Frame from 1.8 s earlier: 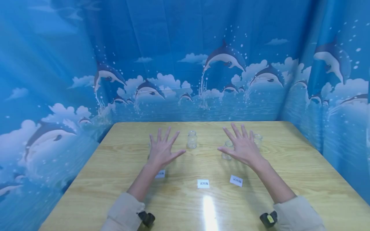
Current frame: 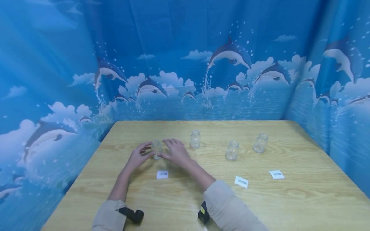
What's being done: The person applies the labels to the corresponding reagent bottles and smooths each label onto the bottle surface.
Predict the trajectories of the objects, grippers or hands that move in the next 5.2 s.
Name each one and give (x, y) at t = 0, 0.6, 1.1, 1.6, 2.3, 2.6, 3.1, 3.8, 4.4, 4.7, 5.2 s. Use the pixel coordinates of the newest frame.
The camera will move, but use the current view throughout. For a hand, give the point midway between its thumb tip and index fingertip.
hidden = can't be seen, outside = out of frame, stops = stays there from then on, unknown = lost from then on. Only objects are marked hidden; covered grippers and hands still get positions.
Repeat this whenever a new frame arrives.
small clear glass bottle: (157, 150) (157, 151) (160, 154) (162, 157) stops
left hand: (152, 148) (154, 149) (157, 152) (159, 155) (155, 165) (158, 174) (159, 173) (159, 173) (158, 167) (158, 168) (159, 171)
right hand: (160, 147) (160, 148) (163, 151) (164, 154) (166, 168) (166, 173) (166, 174) (166, 173) (167, 166) stops

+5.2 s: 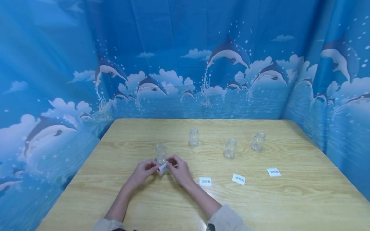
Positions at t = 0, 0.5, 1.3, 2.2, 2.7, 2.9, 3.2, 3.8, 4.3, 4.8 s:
blank label backing paper: hidden hidden hidden (159, 168) (156, 168) (155, 166) (153, 166) (144, 167) stops
left hand: (158, 167) (159, 168) (155, 169) (157, 166) (155, 164) (154, 163) (151, 161) (141, 162) stops
right hand: (166, 162) (158, 169) (161, 167) (163, 165) stops

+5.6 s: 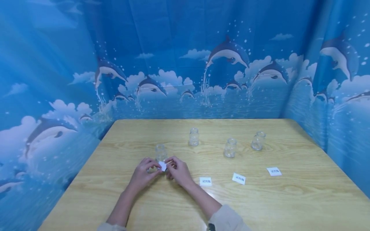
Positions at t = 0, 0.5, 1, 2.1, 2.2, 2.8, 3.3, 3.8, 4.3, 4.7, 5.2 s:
left hand: (160, 170) (159, 168) (156, 163) (157, 164) (156, 163) (156, 161) (157, 160) (156, 160) (156, 159) (155, 154) (156, 155)
right hand: (166, 164) (165, 164) (165, 165) (167, 161) (167, 162) (166, 161) (166, 159) (166, 158) stops

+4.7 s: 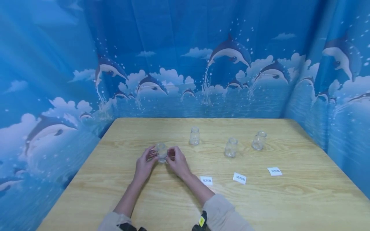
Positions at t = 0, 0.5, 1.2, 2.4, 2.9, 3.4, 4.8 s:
left hand: (156, 153) (157, 154) (156, 154) (156, 155) (152, 151) (169, 132) (193, 137)
right hand: (166, 155) (166, 155) (164, 154) (167, 155) (170, 151) (194, 135) (198, 137)

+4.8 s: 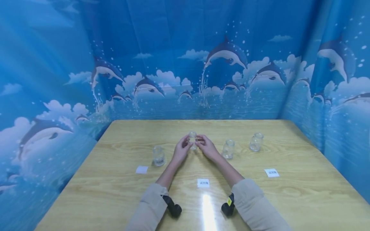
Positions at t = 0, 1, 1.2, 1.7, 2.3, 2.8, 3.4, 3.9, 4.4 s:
small clear glass bottle: (193, 141) (193, 150) (193, 152) (194, 154) stops
white printed label: (203, 183) (203, 183) (203, 183) (203, 183) (202, 183) (199, 179) (195, 176) stops
left hand: (190, 139) (190, 148) (191, 150) (190, 153) (198, 179) (195, 179) (191, 176) stops
right hand: (195, 139) (196, 148) (196, 150) (196, 154) (205, 179) (202, 180) (198, 177) (198, 177) (197, 174)

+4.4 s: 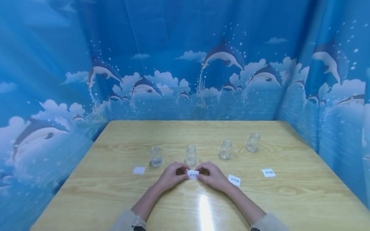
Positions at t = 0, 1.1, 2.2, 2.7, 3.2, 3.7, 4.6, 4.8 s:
blank label backing paper: hidden hidden hidden hidden (192, 172) (190, 171) (183, 171) (181, 174)
left hand: (189, 173) (189, 174) (194, 177) (192, 174) (189, 170) (188, 167) (179, 168) (178, 171)
right hand: (195, 174) (196, 171) (192, 176) (193, 172) (196, 169) (197, 167) stops

